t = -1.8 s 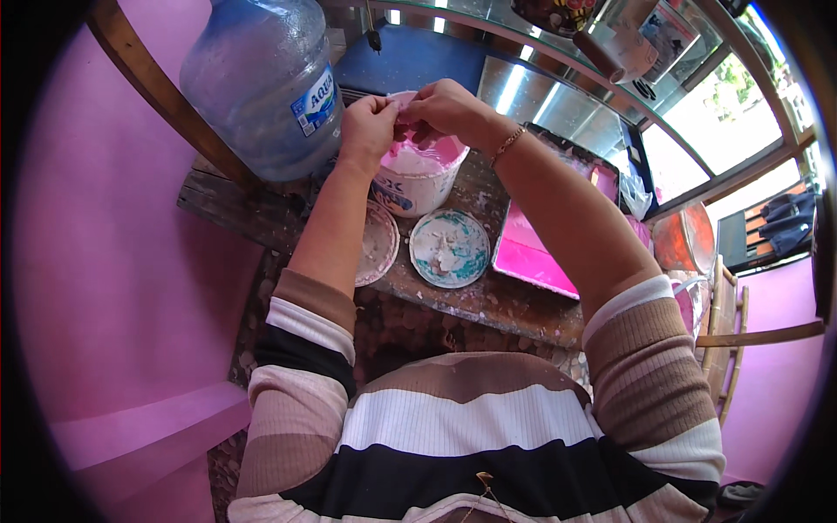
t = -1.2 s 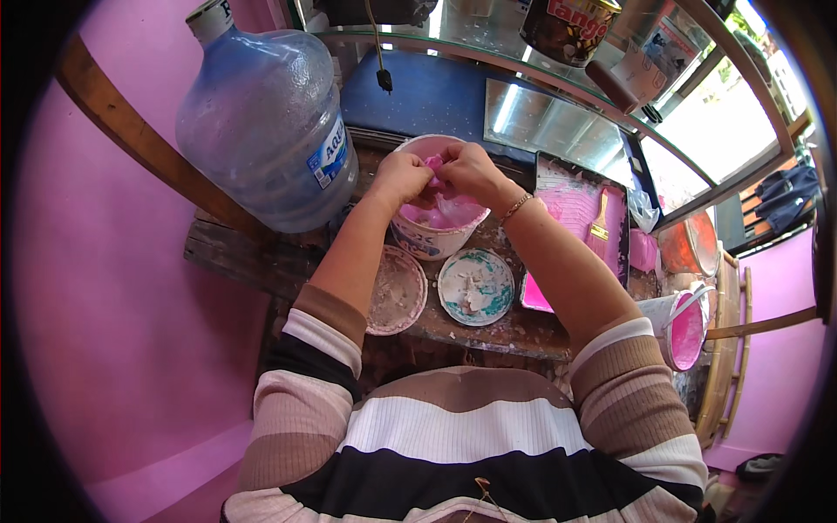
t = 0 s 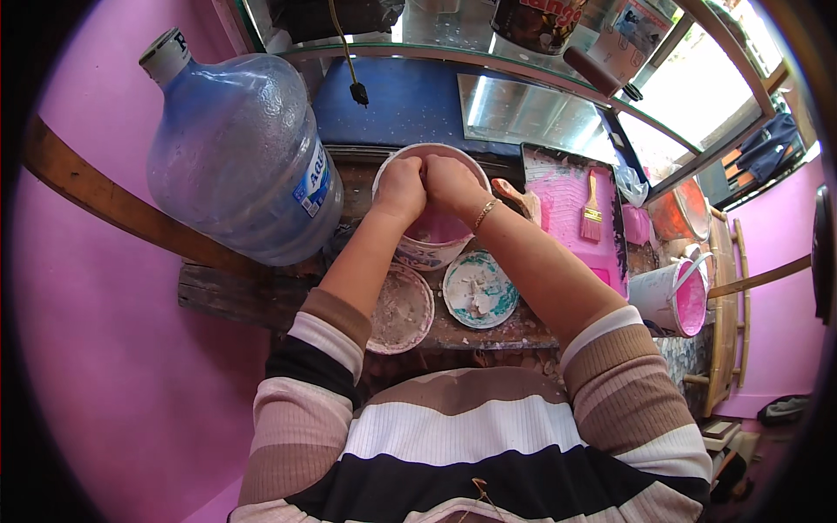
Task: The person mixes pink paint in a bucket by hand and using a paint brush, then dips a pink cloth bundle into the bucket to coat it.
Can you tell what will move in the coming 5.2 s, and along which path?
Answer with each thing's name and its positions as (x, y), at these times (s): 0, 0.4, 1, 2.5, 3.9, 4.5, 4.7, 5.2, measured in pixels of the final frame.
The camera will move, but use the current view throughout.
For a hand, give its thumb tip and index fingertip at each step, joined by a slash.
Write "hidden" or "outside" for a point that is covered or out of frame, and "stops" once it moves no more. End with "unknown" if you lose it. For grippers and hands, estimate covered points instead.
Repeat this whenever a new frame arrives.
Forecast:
pink paint-covered plastic bag: (425, 209) hidden hidden hidden (430, 214) (438, 194) (432, 203) (431, 201)
left hand: (416, 179)/(421, 175) (410, 204)/(413, 200) (406, 205)/(408, 203) unknown
right hand: (424, 186)/(428, 179) (424, 211)/(424, 208) (417, 212)/(416, 209) (426, 199)/(427, 199) (434, 190)/(437, 188) (456, 164)/(468, 165) (446, 174)/(447, 169) (429, 191)/(427, 193)

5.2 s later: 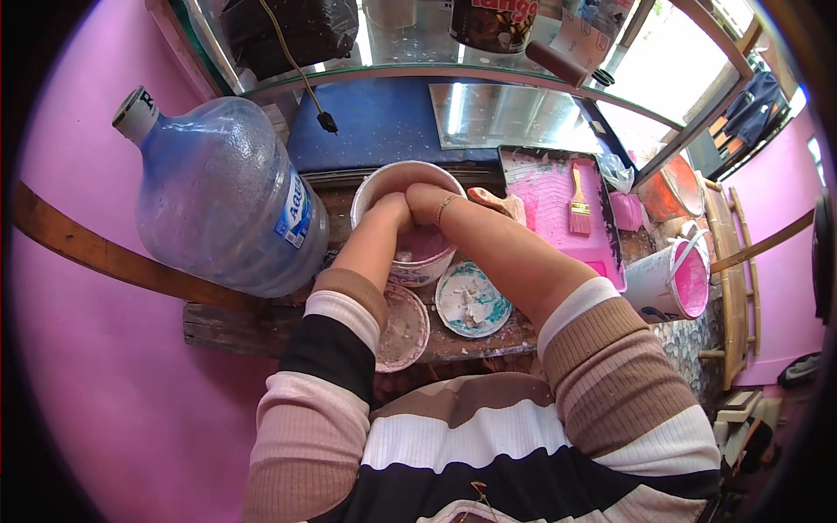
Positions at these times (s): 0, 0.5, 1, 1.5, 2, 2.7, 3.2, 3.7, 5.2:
pink paint-covered plastic bag: (409, 220) (406, 219) (404, 217) (406, 217) (412, 192) (414, 211) (408, 188) (406, 205) (412, 201)
left hand: (414, 217)/(411, 212) (403, 219)/(398, 213) (402, 171)/(397, 169) (379, 179)/(373, 177) (389, 194)/(382, 185) (397, 186)/(398, 178) (367, 171)/(371, 166) (373, 216)/(354, 186) (374, 217)/(365, 188)
right hand: (412, 207)/(410, 208) (412, 208)/(412, 210) (406, 197)/(407, 182) (404, 176)/(409, 166) (409, 164)/(412, 152) (411, 179)/(414, 168) (398, 171)/(409, 166) (408, 161)/(412, 158) (407, 166)/(419, 159)

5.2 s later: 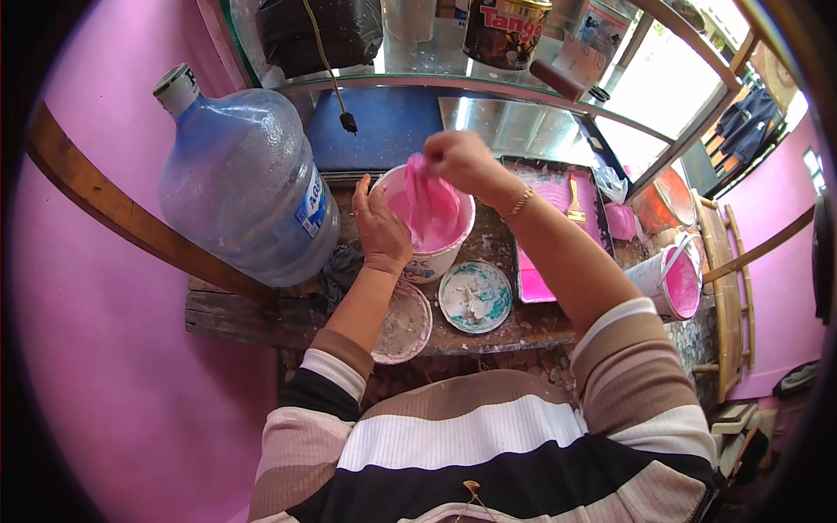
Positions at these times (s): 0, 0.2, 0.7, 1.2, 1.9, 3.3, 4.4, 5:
pink paint-covered plastic bag: (426, 196) (423, 203) (421, 215) (425, 199) (424, 201) (426, 207) (415, 211) (422, 203)
right hand: (424, 164)/(435, 159) (422, 183)/(432, 176) (425, 190)/(430, 181) (423, 182)/(431, 174) (421, 178)/(430, 172) (415, 179)/(426, 169) (412, 184)/(417, 183) (416, 173)/(426, 170)

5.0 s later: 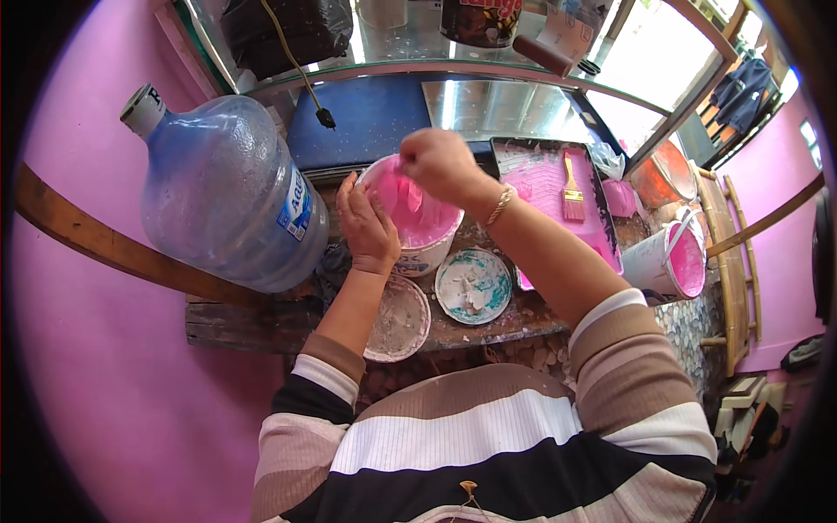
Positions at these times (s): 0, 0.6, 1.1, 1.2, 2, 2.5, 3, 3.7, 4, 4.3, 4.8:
pink paint-covered plastic bag: (408, 196) (413, 213) (390, 182) (386, 168) (374, 167) (382, 167) (375, 188) (378, 182) (387, 190) (385, 208) (388, 184)
left hand: (377, 193)/(367, 182) (390, 192)/(367, 178) (373, 138)/(392, 148) (356, 121)/(383, 130) (327, 146)/(346, 130) (341, 160)/(359, 148) (345, 168)/(367, 160) (341, 165)/(358, 159) (342, 177)/(362, 168) (345, 175)/(361, 171) (358, 163)/(363, 171)
right hand: (399, 165)/(410, 160) (399, 174)/(411, 165) (413, 139)/(417, 125) (435, 149)/(434, 136) (402, 133)/(395, 133) (397, 154)/(392, 153) (394, 160)/(388, 158) (389, 149)/(385, 150) (397, 142)/(395, 148) (393, 177)/(387, 176) (394, 147)/(393, 146)

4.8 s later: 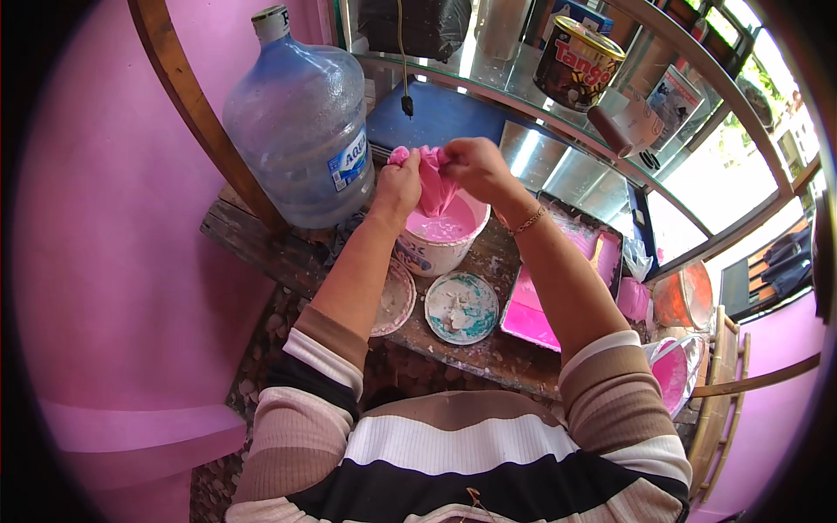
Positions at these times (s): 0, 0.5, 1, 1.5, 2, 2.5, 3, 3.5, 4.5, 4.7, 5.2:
pink paint-covered plastic bag: (433, 180) (444, 175) (436, 187) (443, 173) (442, 186) (429, 165) (445, 160) (451, 150) (547, 308) (623, 371) (689, 439)
left hand: (417, 151)/(419, 162) (420, 148)/(426, 155) (424, 151)/(432, 151) (420, 144)/(434, 145) (450, 155)/(449, 160) (432, 136)/(429, 148) (438, 119)/(448, 128) (434, 123)/(443, 131) (574, 272)/(568, 279) (657, 344)/(647, 350) (730, 406)/(719, 407)
right hand: (451, 151)/(451, 151) (450, 161)/(451, 157) (455, 165)/(452, 163) (462, 159)/(463, 154) (458, 165)/(457, 159) (464, 189)/(470, 171) (462, 178)/(458, 174) (452, 185)/(447, 179) (573, 312)/(572, 264) (655, 393)/(655, 352) (710, 444)/(707, 411)

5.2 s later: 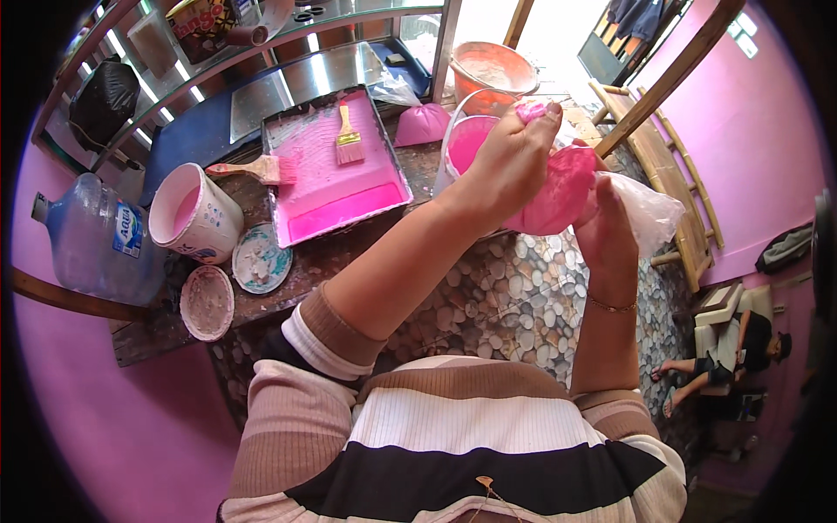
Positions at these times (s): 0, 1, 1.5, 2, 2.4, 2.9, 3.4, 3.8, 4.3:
pink paint-covered plastic bag: (562, 192) (572, 167) (569, 149) (560, 153) (554, 158) (529, 127) (551, 123) (449, 136) (210, 390)
left hand: (561, 105)/(565, 126) (512, 127)/(533, 134) (515, 122)/(538, 125) (518, 126)/(534, 132) (528, 116)/(525, 120) (540, 67)/(533, 77) (549, 102)/(535, 108) (509, 128)/(465, 111) (183, 372)/(161, 365)
right hand: (606, 177)/(573, 147) (588, 151)/(573, 138) (581, 137)/(573, 123) (566, 144)/(557, 129) (559, 164)/(540, 140) (572, 130)/(543, 128) (573, 125)/(560, 108) (531, 132)/(488, 48) (395, 221)/(379, 213)

